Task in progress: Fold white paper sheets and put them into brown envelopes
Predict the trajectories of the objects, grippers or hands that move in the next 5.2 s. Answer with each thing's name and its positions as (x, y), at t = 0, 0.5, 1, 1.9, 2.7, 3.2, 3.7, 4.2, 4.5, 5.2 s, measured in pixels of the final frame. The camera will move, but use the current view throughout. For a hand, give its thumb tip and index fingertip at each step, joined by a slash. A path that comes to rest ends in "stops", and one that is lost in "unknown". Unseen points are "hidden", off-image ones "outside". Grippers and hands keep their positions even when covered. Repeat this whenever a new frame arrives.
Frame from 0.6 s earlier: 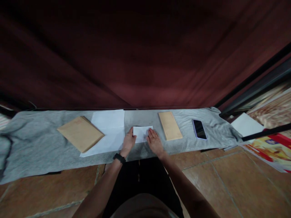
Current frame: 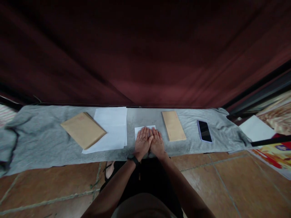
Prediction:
left hand: (151, 138)/(149, 129) (142, 142)/(146, 135) (141, 145)/(147, 140) (147, 137)/(144, 128) (141, 139)/(139, 130) (147, 143)/(144, 133) (147, 143)/(147, 134) (148, 143)/(147, 134) (147, 146)/(145, 136) (144, 151)/(143, 141)
right hand: (151, 139)/(150, 131) (153, 138)/(154, 130) (153, 139)/(154, 131) (146, 136)/(145, 128) unknown

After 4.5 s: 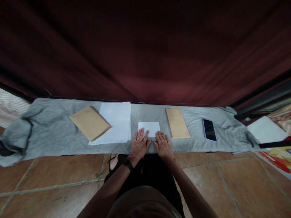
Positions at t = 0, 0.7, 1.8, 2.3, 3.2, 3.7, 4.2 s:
folded white paper sheet: (149, 129) (149, 130) (149, 130) (153, 124) (151, 129) stops
left hand: (149, 141)/(148, 132) (147, 146)/(146, 136) (143, 134)/(142, 129) (149, 129)/(149, 126) (142, 133)/(141, 124) (152, 136)/(150, 127) (146, 136)/(143, 127)
right hand: (156, 143)/(156, 134) (154, 145)/(153, 137) (154, 143)/(156, 135) (155, 134)/(153, 132) (154, 138)/(154, 130) stops

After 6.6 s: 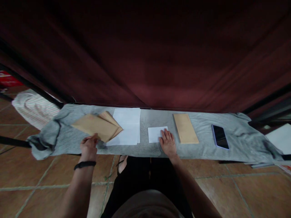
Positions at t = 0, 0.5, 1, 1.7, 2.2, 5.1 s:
brown envelope: (95, 127) (133, 137) (135, 139) (137, 140) (140, 143) (146, 148)
left hand: (98, 133)/(93, 137) (138, 147)/(133, 149) (140, 151)/(135, 152) (146, 154)/(147, 135) (145, 157)/(149, 135) (142, 154)/(154, 142)
right hand: (161, 139)/(162, 131) (152, 141)/(151, 136) unknown

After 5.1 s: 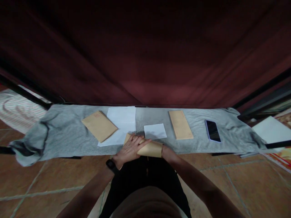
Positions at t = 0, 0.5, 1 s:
brown envelope: (143, 146) (141, 145) (134, 140)
left hand: (139, 153)/(150, 140) (141, 154)/(149, 138) (137, 147)/(142, 131)

